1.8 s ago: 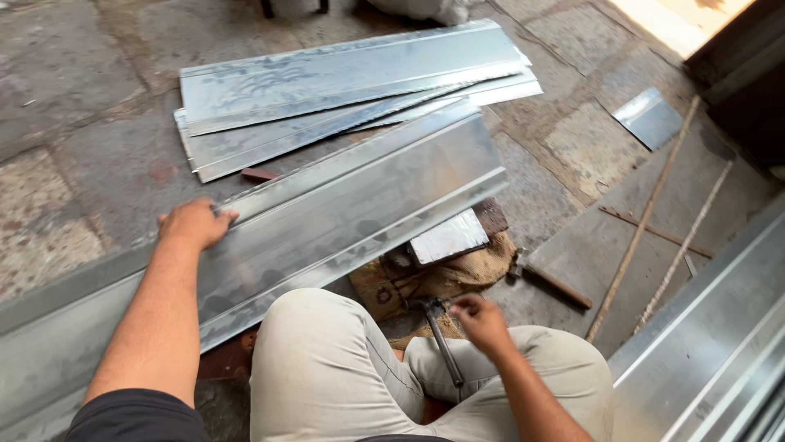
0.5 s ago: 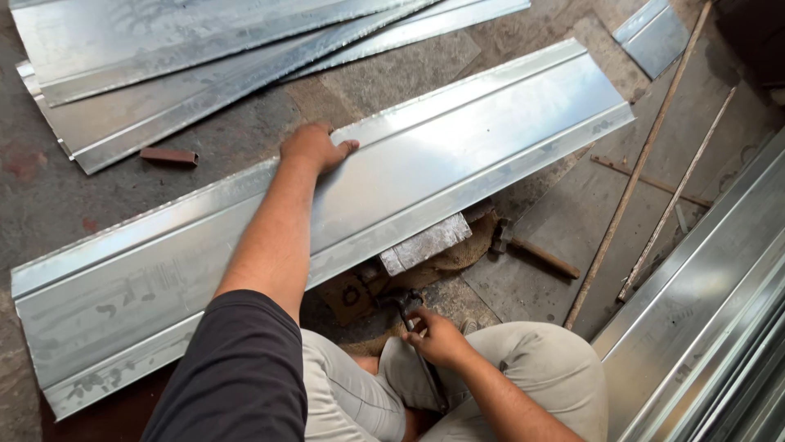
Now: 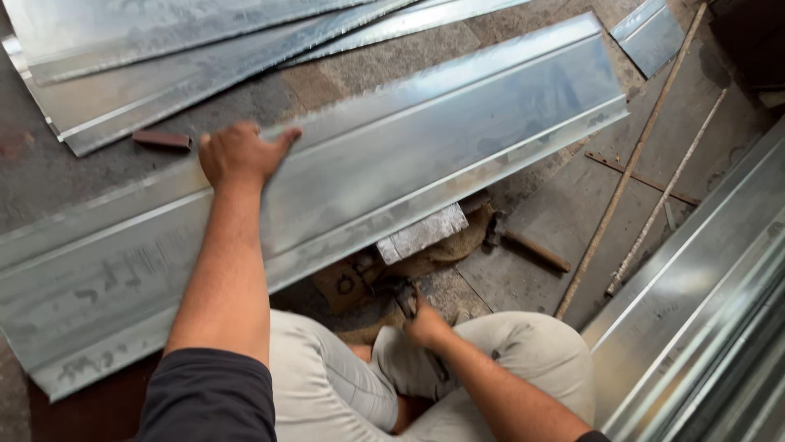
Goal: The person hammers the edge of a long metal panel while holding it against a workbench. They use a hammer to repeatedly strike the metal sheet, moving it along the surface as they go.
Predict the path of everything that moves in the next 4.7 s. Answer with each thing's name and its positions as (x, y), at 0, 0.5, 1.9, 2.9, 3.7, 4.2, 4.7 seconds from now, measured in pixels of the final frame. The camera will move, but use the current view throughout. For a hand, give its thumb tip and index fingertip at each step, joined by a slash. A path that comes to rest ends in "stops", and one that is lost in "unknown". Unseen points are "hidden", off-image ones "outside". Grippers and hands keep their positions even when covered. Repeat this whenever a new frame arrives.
long galvanized metal panel: (307, 206) (290, 203) (268, 208) (251, 219) (240, 225) (232, 230) (228, 241)
dark-handled ball-peen hammer: (421, 323) (464, 278) (654, 190) (469, 264) (649, 217) (505, 234) (470, 256)
left hand: (304, 134)/(259, 152) (313, 128)/(268, 145) (281, 143)/(239, 145) (261, 148)/(222, 153) (249, 158)/(205, 151) (237, 167)/(198, 167) (225, 162)/(184, 169)
right hand: (406, 328)/(415, 297) (465, 317)/(476, 265) (588, 279)/(580, 260) (471, 286)/(480, 265) (575, 270)/(604, 251) (502, 268)/(513, 249) (480, 278)/(485, 258)

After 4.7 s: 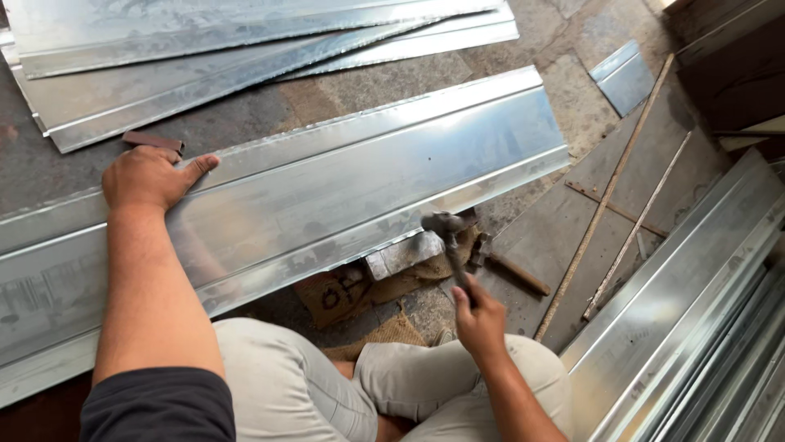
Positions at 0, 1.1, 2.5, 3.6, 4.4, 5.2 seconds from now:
long galvanized metal panel: (217, 239) (267, 221) (247, 228) (236, 233) (229, 234) (238, 231)
dark-handled ball-peen hammer: (457, 266) (666, 319) (525, 306) (677, 346) (451, 271) (450, 261)
left hand: (222, 160)/(176, 164) (288, 140)/(251, 161) (254, 155)/(212, 176) (240, 166)/(199, 181) (234, 168)/(196, 177) (390, 128)/(360, 121)
right hand: (467, 288)/(472, 270) (640, 336)/(619, 298) (488, 298)/(483, 300) (635, 351)/(586, 307) (456, 277)/(457, 289) (450, 271)/(447, 286)

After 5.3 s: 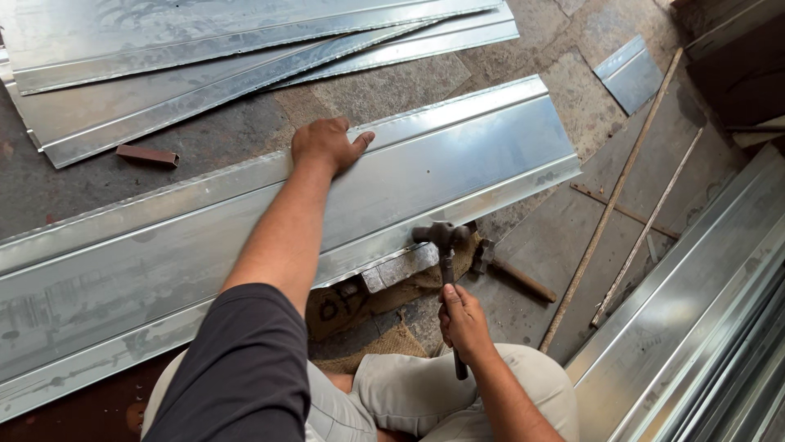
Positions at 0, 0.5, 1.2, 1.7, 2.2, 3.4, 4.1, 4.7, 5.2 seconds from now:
long galvanized metal panel: (218, 252) (160, 278) (148, 269) (145, 271) (133, 284) (110, 300) (93, 308) (89, 311) (72, 312)
dark-handled ball-peen hammer: (448, 276) (521, 259) (408, 297) (551, 368) (700, 429) (718, 414) (588, 364) (491, 298) (747, 374)
left hand: (372, 134)/(342, 127) (321, 153)/(286, 158) (319, 157)/(294, 139) (317, 160)/(293, 141) (302, 168)/(275, 149) (264, 180)/(238, 157) (246, 188)/(213, 165) (253, 178)/(222, 163) (310, 168)/(267, 149)
right hand: (449, 286)/(444, 302) (514, 285)/(497, 291) (412, 314)/(418, 324) (473, 332)/(468, 319) (624, 368)/(590, 339) (640, 387)/(582, 345) (530, 343)/(504, 320) (467, 301)/(461, 312) (766, 407)/(680, 348)

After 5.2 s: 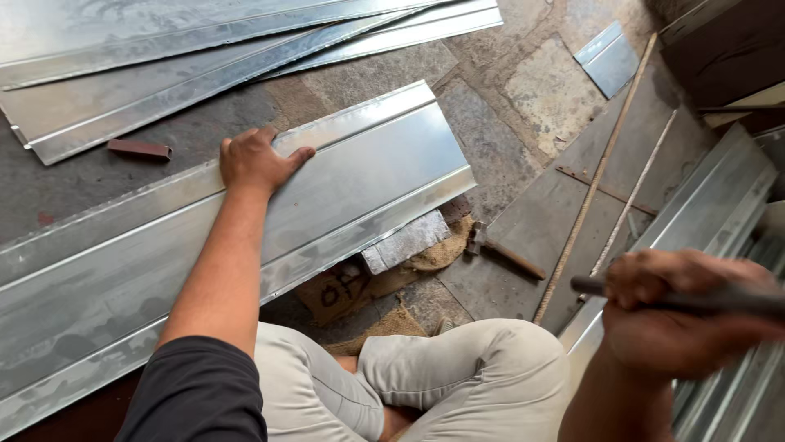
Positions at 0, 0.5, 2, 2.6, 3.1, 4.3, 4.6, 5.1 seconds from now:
long galvanized metal panel: (101, 298) (81, 318) (56, 332) (51, 331) (47, 332) (34, 336) (27, 343) (16, 347)
dark-handled ball-peen hammer: (724, 303) (578, 231) (448, 264) (433, 260) (568, 288) (705, 281) (472, 231) (455, 236)
left hand: (316, 157)/(273, 142) (304, 168)/(264, 151) (265, 189)/(223, 166) (247, 189)/(208, 169) (246, 193)/(206, 175) (371, 192)/(370, 165) (376, 202)/(372, 165) (373, 203)/(369, 164)
right hand: (741, 329)/(665, 289) (572, 262)/(542, 286) (451, 281)/(450, 281) (442, 274)/(439, 278) (539, 295)/(509, 271) (706, 312)/(661, 265) (475, 235)/(469, 252) (462, 235)/(458, 255)

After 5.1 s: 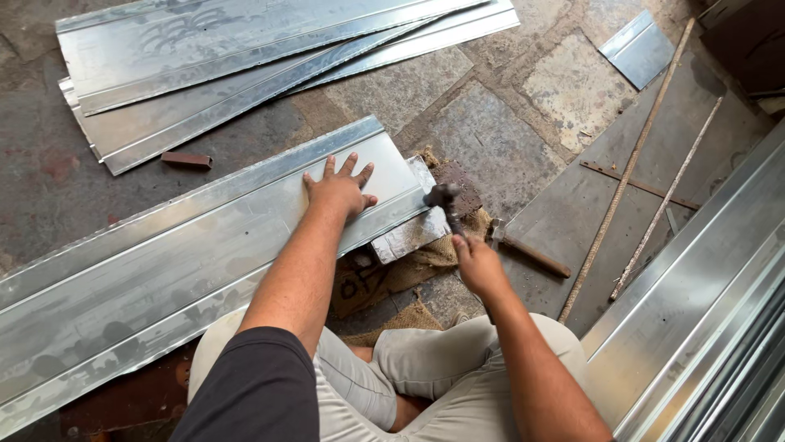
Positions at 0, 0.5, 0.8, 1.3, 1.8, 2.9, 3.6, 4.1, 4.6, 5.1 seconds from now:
long galvanized metal panel: (64, 327) (73, 315) (74, 316) (73, 325) (83, 315) (81, 312) (91, 308) (92, 309) (103, 305) (105, 310)
dark-handled ball-peen hammer: (457, 231) (474, 225) (558, 203) (498, 201) (468, 222) (442, 240) (495, 203) (468, 220) (445, 239) (456, 242)
left hand: (377, 201)/(374, 165) (379, 194)/(377, 159) (380, 196)/(377, 159) (371, 209)/(375, 159) (371, 210)/(377, 156) (377, 209)/(370, 152) (385, 206)/(364, 155) (390, 204)/(362, 155) stops
right hand: (464, 229)/(463, 249) (476, 232)/(469, 247) (552, 236)/(522, 241) (507, 220)/(491, 244) (474, 233)/(470, 258) (471, 244)/(473, 258) (503, 227)/(488, 240) (476, 238)/(468, 261) (468, 250)/(462, 268) (452, 259)/(452, 272)

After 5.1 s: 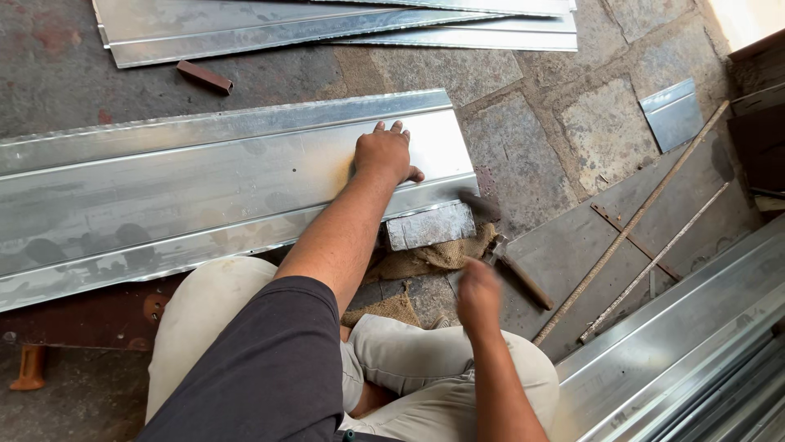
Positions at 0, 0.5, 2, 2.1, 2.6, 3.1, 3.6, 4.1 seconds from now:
long galvanized metal panel: (88, 210) (82, 205) (94, 207) (96, 212) (98, 212) (94, 212) (118, 206) (173, 189)
dark-handled ball-peen hammer: (478, 246) (585, 298) (617, 268) (648, 328) (648, 312) (437, 251) (442, 249) (666, 348)
left hand: (422, 185)/(405, 132) (396, 184)/(410, 132) (410, 186)/(402, 129) (410, 186)/(401, 130) (413, 184)/(401, 129) (406, 165)/(393, 133) (274, 111)/(236, 122) (302, 114)/(269, 106)
right hand: (471, 260)/(464, 273) (536, 286)/(521, 273) (565, 293)/(537, 282) (578, 322)/(548, 299) (570, 313)/(540, 289) (436, 263)/(443, 276) (440, 267)/(449, 252) (596, 317)/(636, 303)

